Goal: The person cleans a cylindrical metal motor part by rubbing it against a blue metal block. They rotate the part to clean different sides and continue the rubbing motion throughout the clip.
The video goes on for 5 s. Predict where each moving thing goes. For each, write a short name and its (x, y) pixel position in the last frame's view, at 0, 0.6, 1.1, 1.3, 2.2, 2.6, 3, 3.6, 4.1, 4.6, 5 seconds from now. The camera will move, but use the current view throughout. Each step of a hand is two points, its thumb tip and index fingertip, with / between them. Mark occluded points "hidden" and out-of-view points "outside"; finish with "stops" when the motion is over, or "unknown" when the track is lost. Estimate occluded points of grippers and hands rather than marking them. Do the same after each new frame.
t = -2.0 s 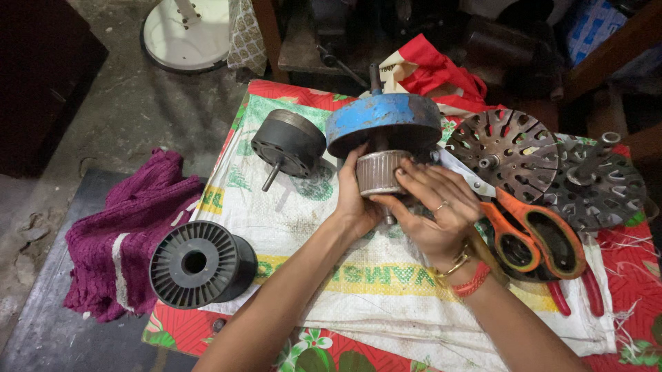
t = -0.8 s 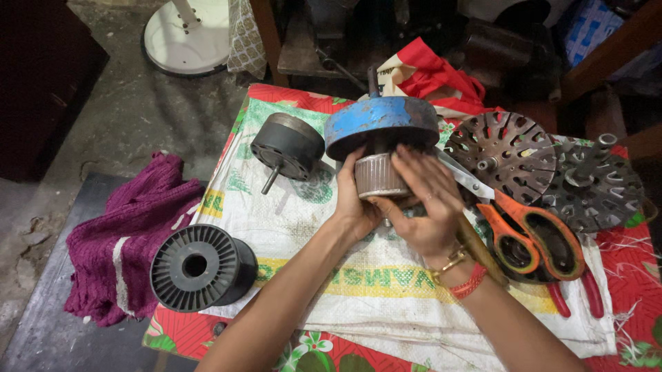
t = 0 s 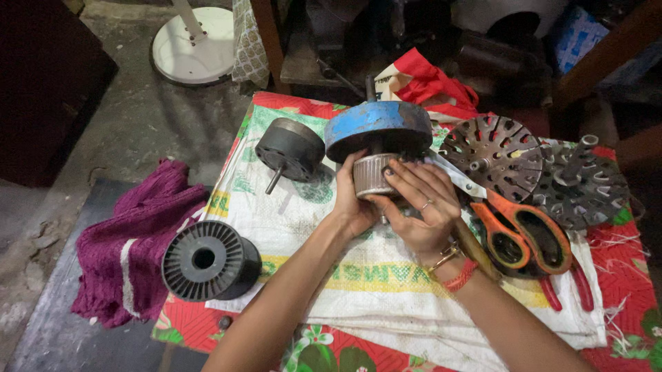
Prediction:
right hand: (373, 193)/(388, 165) (373, 200)/(389, 168) (374, 200)/(383, 171) (374, 200)/(386, 168) (376, 195)/(384, 170) (372, 195)/(381, 171) (374, 195)/(382, 172) (372, 197)/(390, 157) (376, 188)/(392, 155) (385, 186)/(399, 160) (391, 180)/(403, 157)

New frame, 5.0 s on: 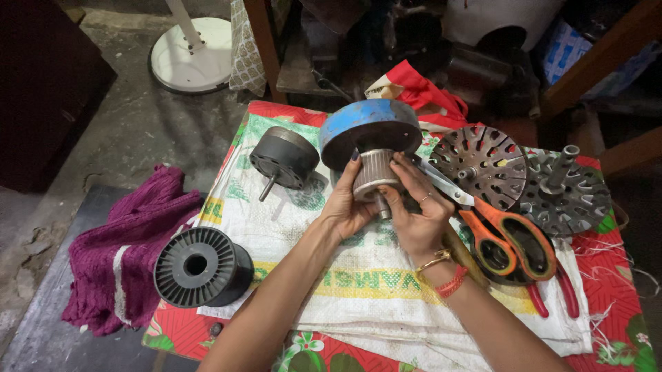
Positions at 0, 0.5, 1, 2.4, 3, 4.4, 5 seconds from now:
motor rotor with blue metal disc on shaft: (372, 145) (371, 154) stops
left hand: (354, 156)/(381, 161) (335, 156)/(384, 163) (353, 159)/(378, 165) stops
right hand: (382, 185)/(394, 163) (374, 198)/(380, 167) (370, 203)/(376, 172) (366, 201)/(381, 169) (368, 199)/(379, 175) (366, 200)/(374, 176) (367, 198)/(372, 179)

